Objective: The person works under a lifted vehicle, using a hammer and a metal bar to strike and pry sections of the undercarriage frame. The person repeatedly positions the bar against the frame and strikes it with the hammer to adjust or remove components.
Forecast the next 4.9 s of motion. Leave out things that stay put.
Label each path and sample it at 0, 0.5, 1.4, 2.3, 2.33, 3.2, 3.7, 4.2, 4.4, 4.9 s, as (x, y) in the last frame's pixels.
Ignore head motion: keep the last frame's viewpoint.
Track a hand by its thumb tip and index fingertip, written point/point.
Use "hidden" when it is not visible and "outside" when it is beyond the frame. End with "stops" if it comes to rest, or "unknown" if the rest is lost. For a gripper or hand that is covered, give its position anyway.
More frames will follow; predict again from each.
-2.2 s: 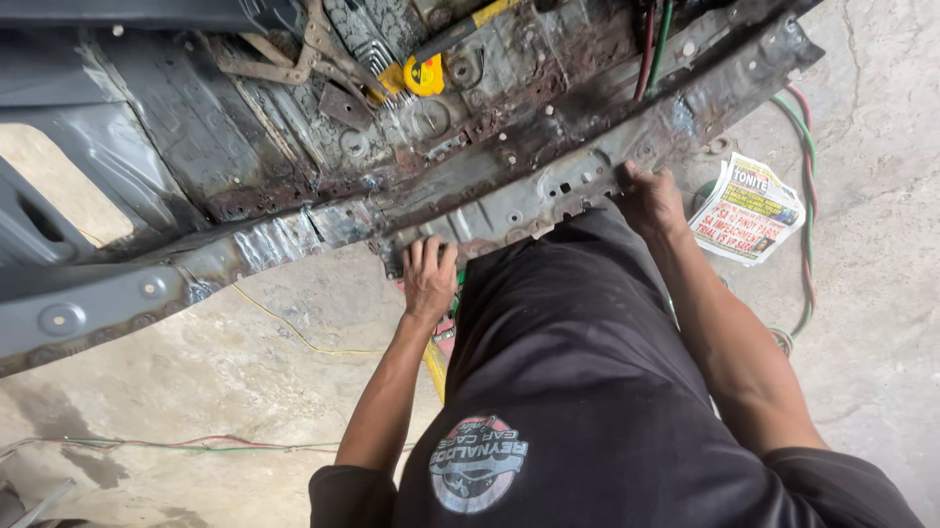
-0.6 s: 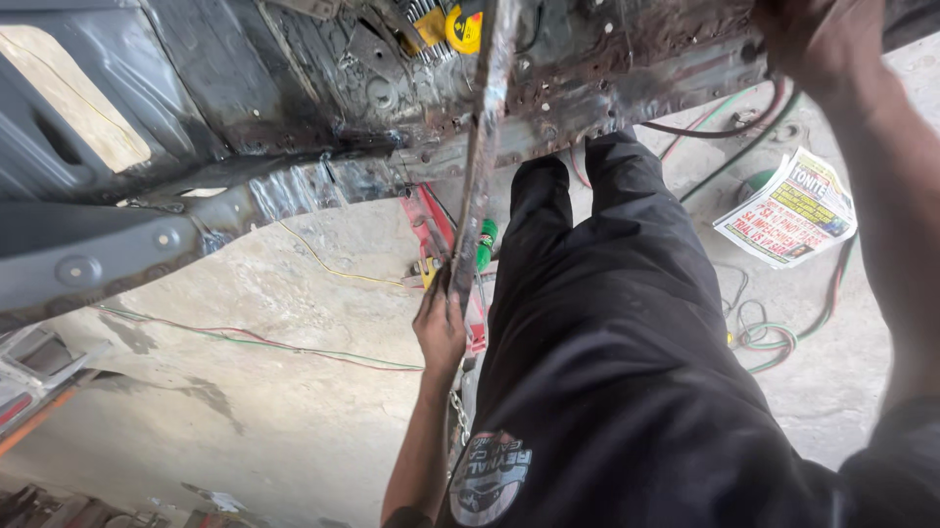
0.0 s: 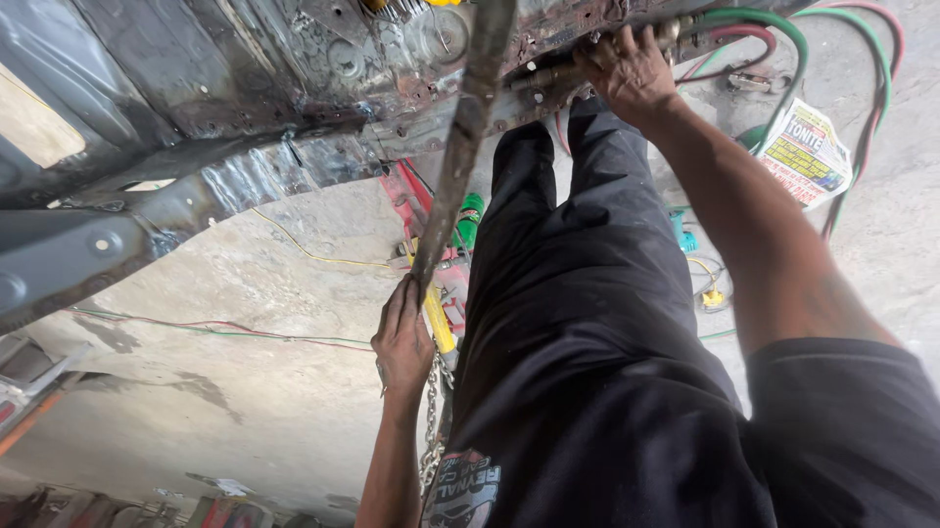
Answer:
long perforated sheet-metal panel: (473, 103) (601, 127) (611, 97) (618, 94) (617, 99) (618, 99) (633, 78) (652, 76) (651, 77) (638, 75)
brass gas torch with red and green hoses: (580, 69) (595, 52) hidden hidden hidden hidden hidden hidden hidden hidden
left hand: (416, 307)/(412, 279) (463, 255)/(492, 217) (479, 154)/(529, 106) (481, 154)/(513, 97) (482, 155)/(513, 98) (503, 172)/(511, 108) (432, 156)/(448, 158) (430, 154)/(457, 158) (432, 149)/(460, 152) (426, 148)/(451, 154)
right hand: (586, 72)/(565, 35) (694, 123)/(672, 92) (698, 57)/(687, 65) (726, 65)/(714, 80) (725, 65)/(713, 82) (730, 58)/(723, 68) (712, 44)/(701, 53) (717, 63)/(721, 55) (713, 62)/(720, 47) (726, 40)/(712, 25)

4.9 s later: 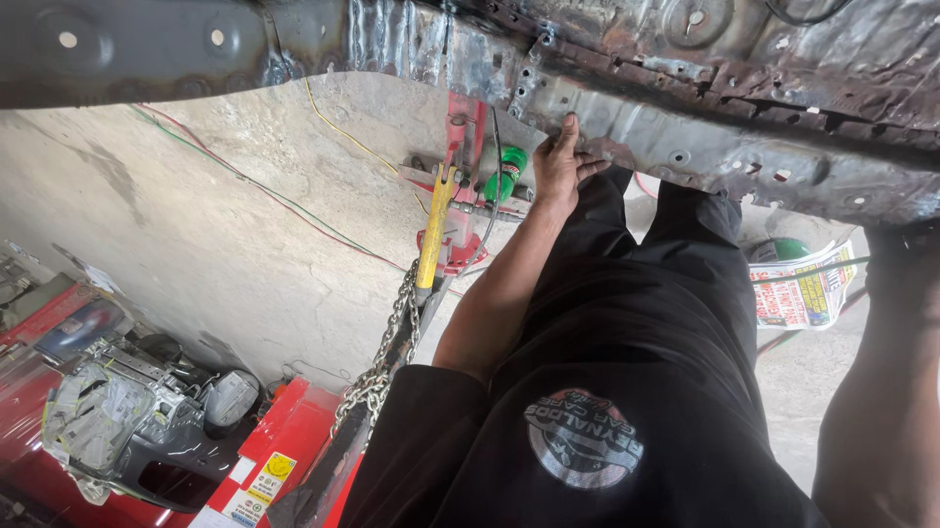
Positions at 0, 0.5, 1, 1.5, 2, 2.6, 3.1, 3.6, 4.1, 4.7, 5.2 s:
long perforated sheet-metal panel: (793, 164) (797, 156) (819, 152) (827, 155) (832, 152) (831, 152) (778, 132) (784, 129) (786, 123) (756, 124) (749, 129)
left hand: (572, 111)/(584, 129) (576, 99)/(586, 117) (583, 92)/(594, 112) (586, 90)/(600, 106) (586, 87)/(602, 111) (588, 107)/(601, 121) (567, 185)/(555, 187) (632, 166)/(671, 126) (615, 153)/(675, 107) (599, 158)/(658, 99) (609, 171)/(659, 99)
right hand: (924, 204)/(911, 175) (896, 220)/(902, 202) (870, 243)/(885, 226) (834, 249)/(854, 228) (853, 251)/(866, 225) (779, 270)/(797, 241) (731, 276)/(745, 258) (723, 271)/(736, 255) (733, 282)/(744, 265) outside outside

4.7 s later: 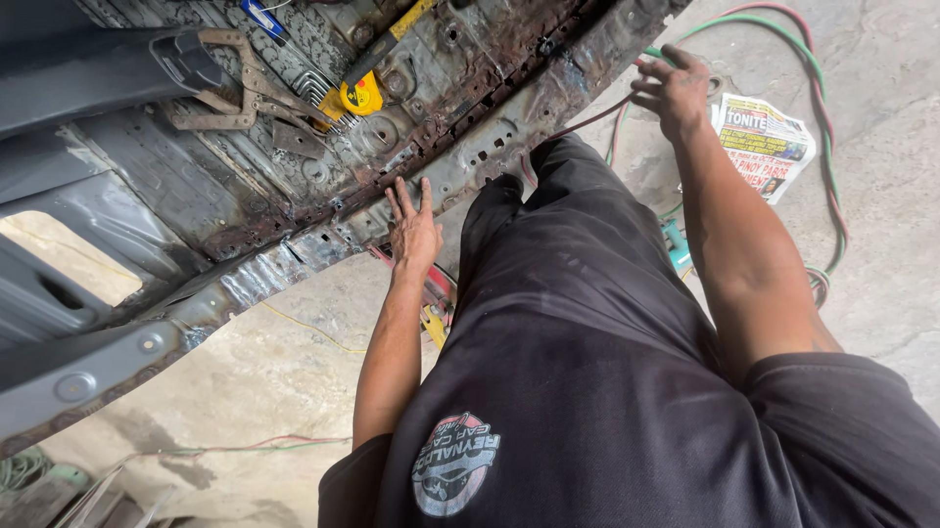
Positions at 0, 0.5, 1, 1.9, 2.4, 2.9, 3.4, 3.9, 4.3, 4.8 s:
long perforated sheet-metal panel: (514, 125) (511, 131) (514, 97) (467, 166) (502, 181) (489, 165) (484, 157) stops
yellow-handled hammer: (402, 25) (402, 25) (402, 25) (402, 25) (415, 30) (562, 37) (555, 75) (594, 34) (577, 29) (585, 14)
left hand: (439, 228)/(424, 175) (447, 229)/(420, 175) (428, 173)/(423, 133) (430, 241)/(423, 251) (461, 240)/(453, 248) (449, 230)/(442, 242) (443, 224)/(432, 238) (441, 223)/(433, 234) (449, 221)/(443, 231) (449, 222)/(442, 233)
right hand: (648, 53)/(657, 33) (629, 42)/(622, 57) (618, 13)/(610, 26) outside (388, 13)/(392, 7) (580, 97)/(579, 50) (571, 116)/(576, 109) (604, 74)/(604, 45) (595, 57)/(589, 26) (599, 59)/(594, 26)

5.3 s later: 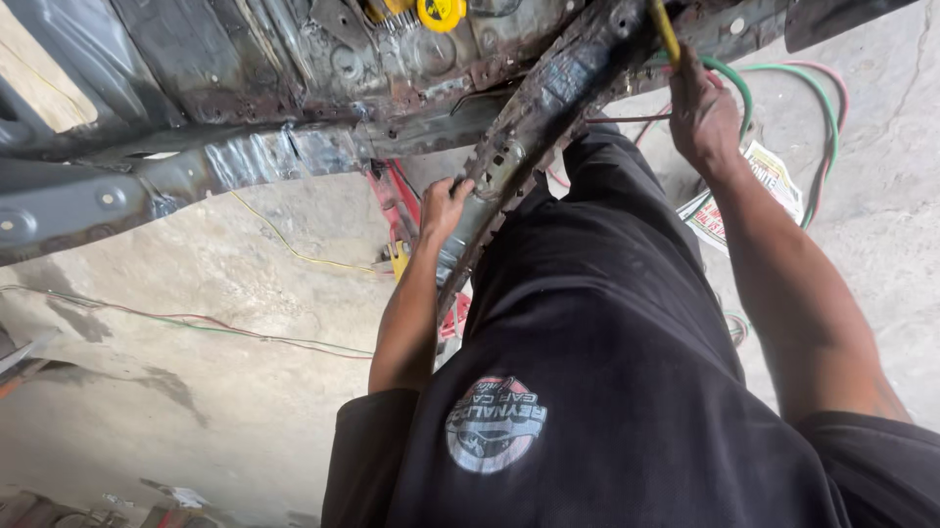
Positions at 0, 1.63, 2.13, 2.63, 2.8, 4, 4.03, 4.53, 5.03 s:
long perforated sheet-metal panel: (521, 132) (495, 101) (516, 1) (566, 12) (560, 20) (579, 2) outside outside outside
left hand: (474, 178)/(463, 184) (446, 207)/(442, 209) (446, 84)/(429, 96) (463, 67)/(467, 49) (464, 72)/(469, 46) (467, 51)/(478, 46) (467, 47)/(476, 43) outside outside
right hand: (685, 74)/(690, 48) (702, 14)/outside (686, 75)/(676, 34) (680, 80)/(669, 39) (677, 86)/(667, 46) (651, 82)/(658, 55) (653, 82)/(661, 54) (667, 97)/(671, 69) (654, 104)/(661, 56)

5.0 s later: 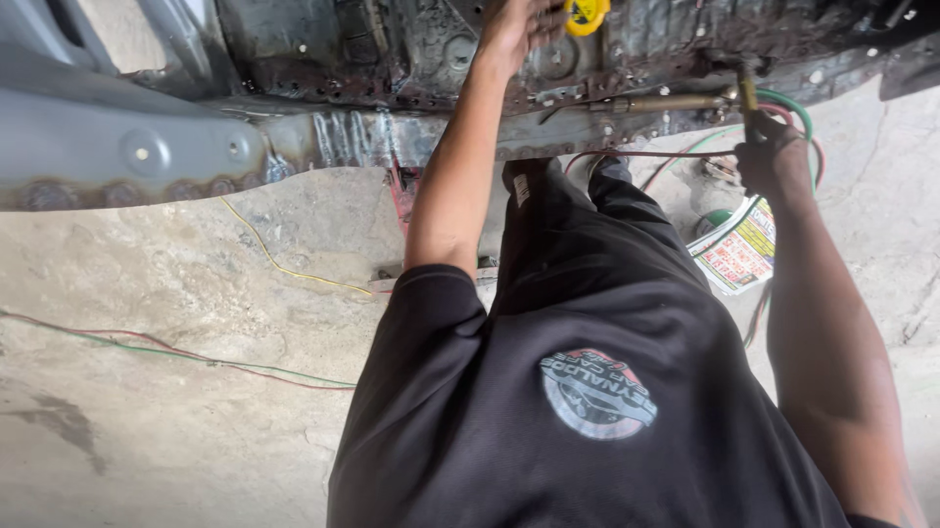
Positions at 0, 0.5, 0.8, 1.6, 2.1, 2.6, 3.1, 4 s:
long perforated sheet-metal panel: (689, 27) (762, 40) stops
yellow-handled hammer: (749, 97) (736, 84) (742, 41) (669, 51) stops
left hand: outside (492, 202)/(497, 202) (498, 226)/(503, 222) (613, 209)/(604, 194) (522, 212)/(521, 204) (511, 235)/(525, 219) (551, 231)/(588, 223) (676, 446)/(722, 471)
right hand: (735, 143)/(742, 102) (714, 120)/(734, 82) (674, 81)/(679, 41) (761, 268)/(762, 252) (698, 266)/(696, 248) (674, 280)/(675, 256) (660, 282)/(666, 266) (649, 306)/(653, 291)

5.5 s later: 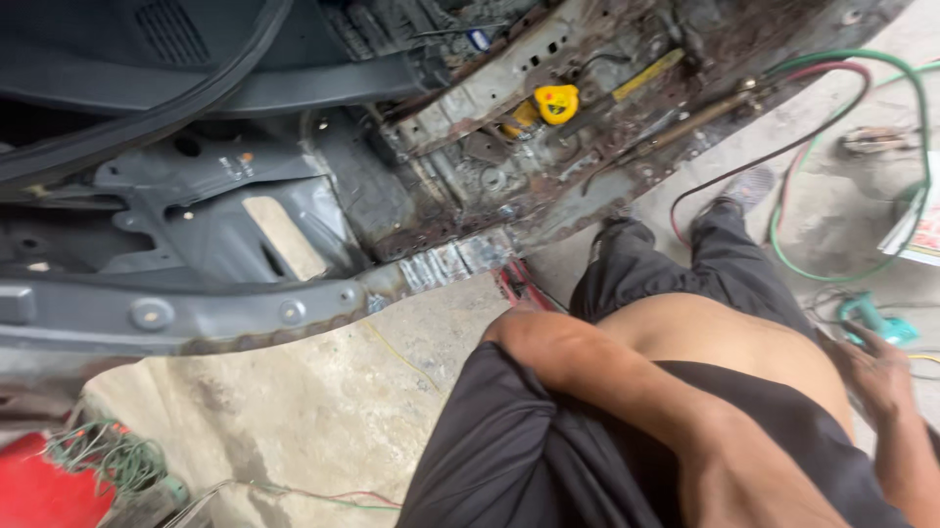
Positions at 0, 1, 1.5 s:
left hand: outside (597, 287)/(597, 284) (599, 286)/(598, 284)
right hand: (829, 340)/(840, 318) (917, 367)/(891, 346) outside

